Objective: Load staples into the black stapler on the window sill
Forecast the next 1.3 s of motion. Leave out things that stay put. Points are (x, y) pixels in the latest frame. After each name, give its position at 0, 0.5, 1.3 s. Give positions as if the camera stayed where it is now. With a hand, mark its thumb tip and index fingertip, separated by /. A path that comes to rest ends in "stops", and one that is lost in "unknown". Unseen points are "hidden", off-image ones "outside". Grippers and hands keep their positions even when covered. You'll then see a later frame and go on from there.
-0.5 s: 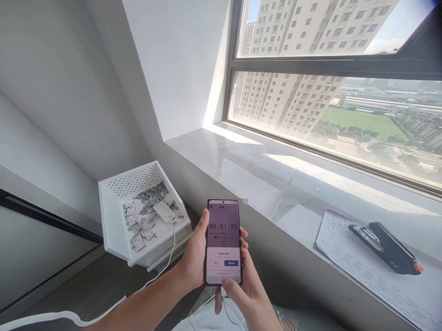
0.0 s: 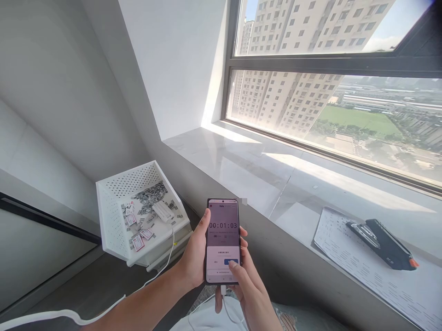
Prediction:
black smartphone: (223, 242) (224, 241) (230, 251)
left hand: (208, 209)/(242, 231) (206, 210)/(242, 229) (215, 215)/(247, 224)
right hand: (233, 255)/(232, 234) (234, 257)/(232, 238) (243, 228)/(241, 247)

